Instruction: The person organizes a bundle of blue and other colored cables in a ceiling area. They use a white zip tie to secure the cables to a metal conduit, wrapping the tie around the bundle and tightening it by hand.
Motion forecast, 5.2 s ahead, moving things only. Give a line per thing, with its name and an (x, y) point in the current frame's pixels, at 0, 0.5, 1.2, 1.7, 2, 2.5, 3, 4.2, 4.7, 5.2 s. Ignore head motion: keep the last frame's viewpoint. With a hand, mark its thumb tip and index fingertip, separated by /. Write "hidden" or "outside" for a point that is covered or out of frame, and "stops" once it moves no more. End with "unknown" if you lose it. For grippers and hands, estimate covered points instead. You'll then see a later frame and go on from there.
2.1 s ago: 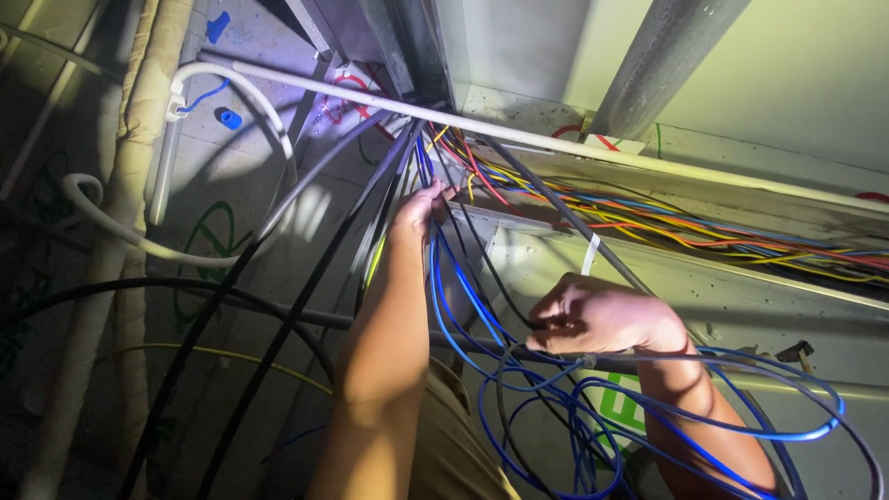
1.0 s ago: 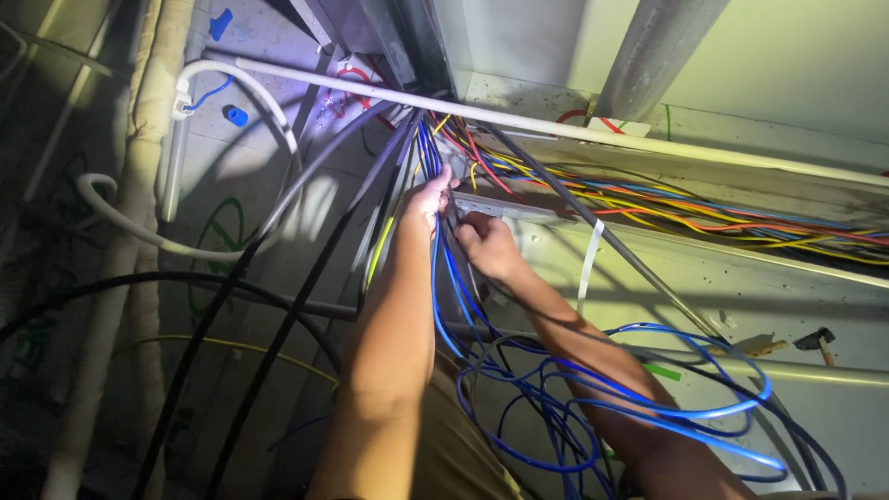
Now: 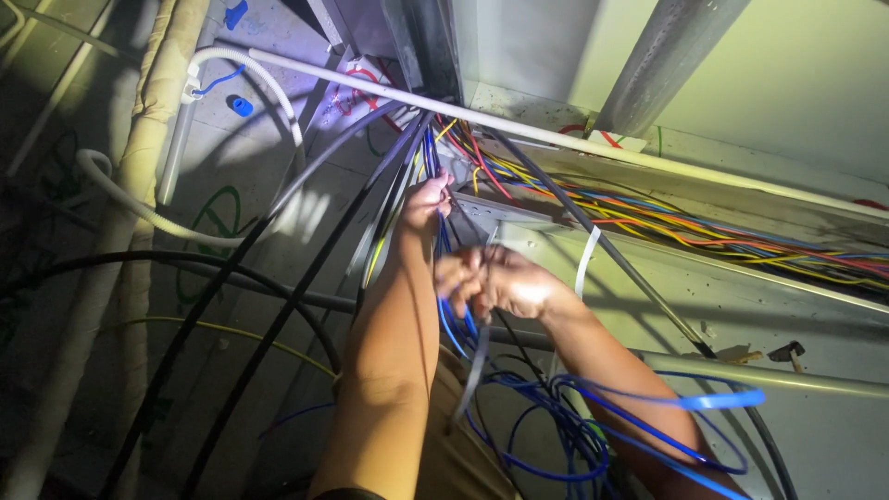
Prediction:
bundle of blue and black cables: (469, 333) (476, 343) (476, 347) (476, 348) (478, 349) (479, 354) (486, 348) (522, 327) (502, 291) (508, 294)
left hand: (450, 169)/(454, 181) (454, 166)/(459, 183) (454, 169)/(456, 179) (450, 171)/(455, 181) (452, 164)/(459, 178) (451, 175)/(460, 186) (460, 177)/(468, 185) (486, 163)/(485, 170) (499, 183)/(481, 178) (486, 138)/(494, 148)
right hand: (464, 268)/(446, 279) (485, 195)/(470, 221) (471, 217)/(464, 250) (473, 225)/(469, 254) (475, 226)/(471, 252) (479, 231)/(476, 256) (488, 224)/(483, 227) unknown

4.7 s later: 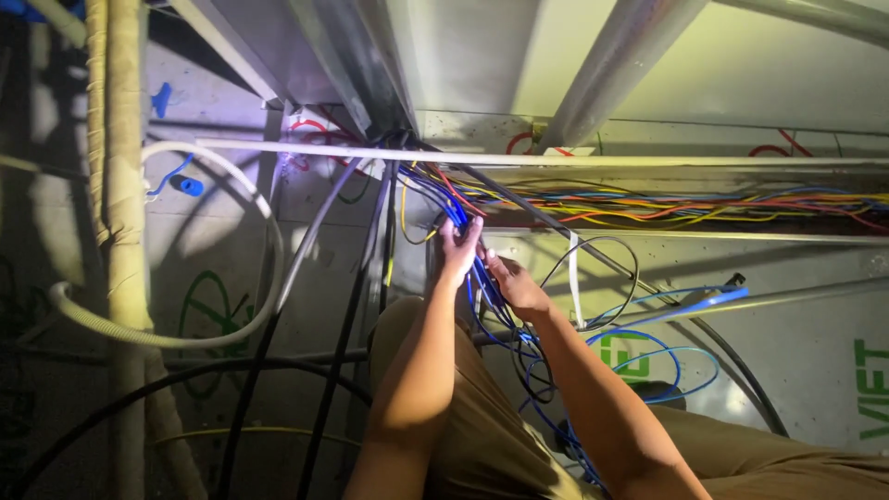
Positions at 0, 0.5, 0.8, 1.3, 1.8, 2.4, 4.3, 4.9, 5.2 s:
bundle of blue and black cables: (511, 322) (525, 332) (517, 327) (514, 347) (517, 351) (532, 365) (537, 351) (513, 342) (509, 340)
left hand: (477, 219)/(455, 213) (464, 194)/(472, 200) (451, 200)/(464, 210) (450, 212)/(462, 223) (461, 213)/(471, 223) (442, 215)/(457, 218) (446, 208)/(456, 216) (439, 207)/(456, 214) (438, 205)/(459, 209)
right hand: (477, 251)/(465, 255) (489, 252)/(482, 271) (498, 267)/(491, 288) (470, 321)/(483, 316) (475, 315)/(484, 323) (488, 305)/(489, 335) (804, 440)/(806, 353) (484, 295)/(489, 298) (510, 311)/(508, 313)

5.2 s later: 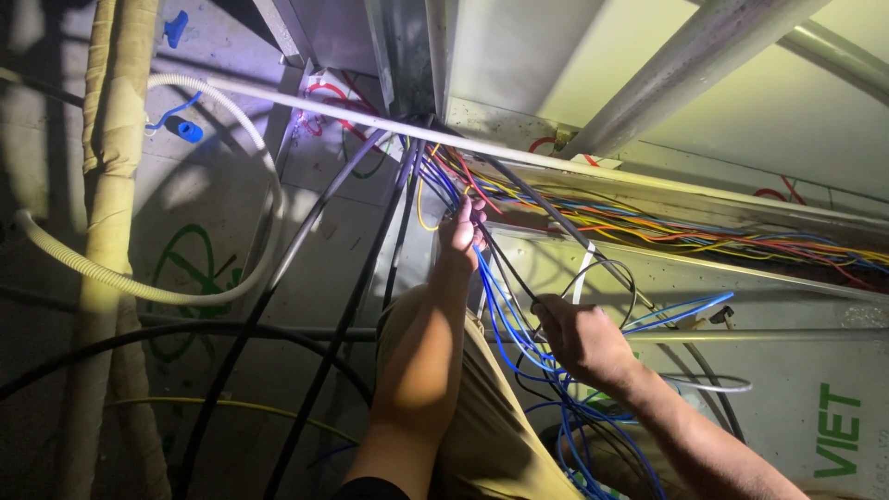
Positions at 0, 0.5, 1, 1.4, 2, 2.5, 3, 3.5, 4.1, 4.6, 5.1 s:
bundle of blue and black cables: (525, 340) (528, 346) (530, 342) (529, 338) (526, 335) (521, 344) (535, 352) (536, 353) (538, 339) (541, 336) (542, 349)
left hand: (464, 195)/(483, 203) (459, 193)/(473, 209) (469, 188)/(477, 201) (468, 189)/(480, 211) (480, 186)/(482, 204) (474, 202)/(491, 217) (474, 215)/(493, 234) (474, 212)/(490, 225) (486, 203)/(500, 212) (489, 201)/(495, 219) (491, 193)/(503, 211)
right hand: (543, 310)/(537, 312) (526, 263)/(510, 274) (507, 242)/(493, 250) (512, 235)/(505, 250) (502, 236)/(500, 251) (496, 250)/(497, 265) (495, 260)/(486, 287) (499, 258)/(485, 285) (527, 256)/(523, 273) (547, 264)/(535, 282) (516, 270)/(519, 281)

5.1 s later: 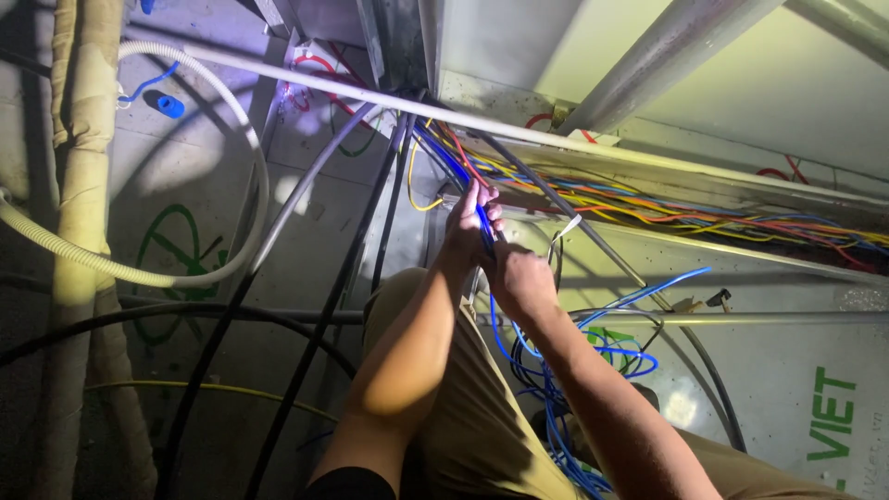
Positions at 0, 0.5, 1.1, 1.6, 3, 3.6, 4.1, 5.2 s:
bundle of blue and black cables: (525, 340) (519, 339) (514, 317) (525, 328) (516, 306) (522, 323) (517, 314) (515, 312)
left hand: (475, 178)/(488, 197) (440, 182)/(470, 204) (454, 165)/(473, 193) (462, 167)/(481, 192) (468, 173)/(480, 196) (467, 169)/(490, 187) (471, 170)/(497, 183) (479, 171)/(491, 197)
right hand: (499, 259)/(502, 270) (499, 264)/(504, 292) (502, 229)/(490, 264) (508, 252)/(514, 260) (513, 311)/(542, 333) (492, 239)/(500, 259) (493, 235)/(488, 245) (467, 258)/(469, 238)

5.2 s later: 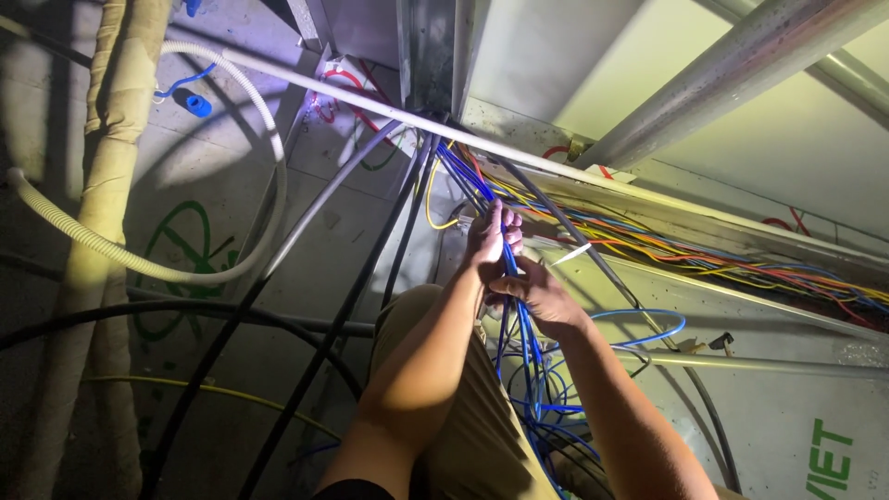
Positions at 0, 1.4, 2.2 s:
bundle of blue and black cables: (528, 340) (516, 302) (547, 329)
left hand: (500, 199)/(510, 225) (450, 182)/(470, 189) (463, 183)/(474, 195)
right hand: (487, 282)/(488, 262) (524, 384)/(539, 393) (566, 438)/(572, 425)

